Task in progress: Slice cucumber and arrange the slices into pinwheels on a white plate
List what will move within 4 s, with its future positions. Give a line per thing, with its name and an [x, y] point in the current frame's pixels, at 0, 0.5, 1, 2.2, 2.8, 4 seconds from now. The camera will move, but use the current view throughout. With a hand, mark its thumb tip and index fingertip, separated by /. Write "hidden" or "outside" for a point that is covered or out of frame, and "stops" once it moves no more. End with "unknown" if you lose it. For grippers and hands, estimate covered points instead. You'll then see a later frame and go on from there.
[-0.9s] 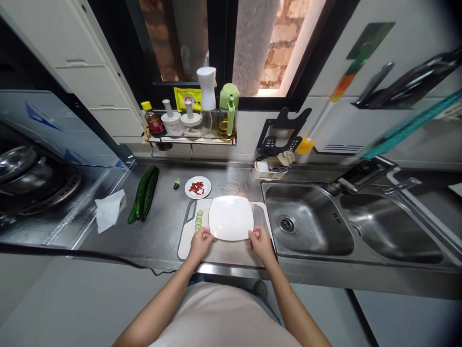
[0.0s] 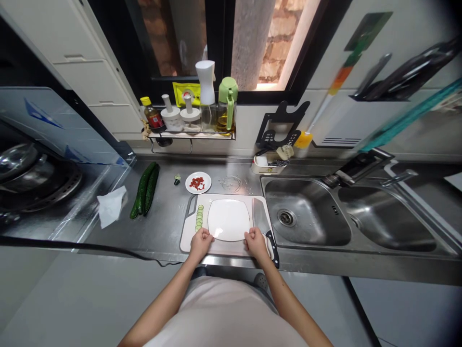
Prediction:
thin cucumber slice: [199, 227] [199, 227] [199, 227] [198, 231] [213, 224] [225, 221]
left hand: [211, 235]/[210, 236] [210, 237]/[209, 237] [210, 236]/[210, 237] [197, 231]/[196, 230] [213, 221]/[210, 218] [219, 213]/[224, 226]
right hand: [245, 231]/[249, 232] [245, 233]/[248, 232] [245, 233]/[248, 232] [245, 233]/[244, 231] [235, 226]/[233, 222] [229, 218]/[225, 219]

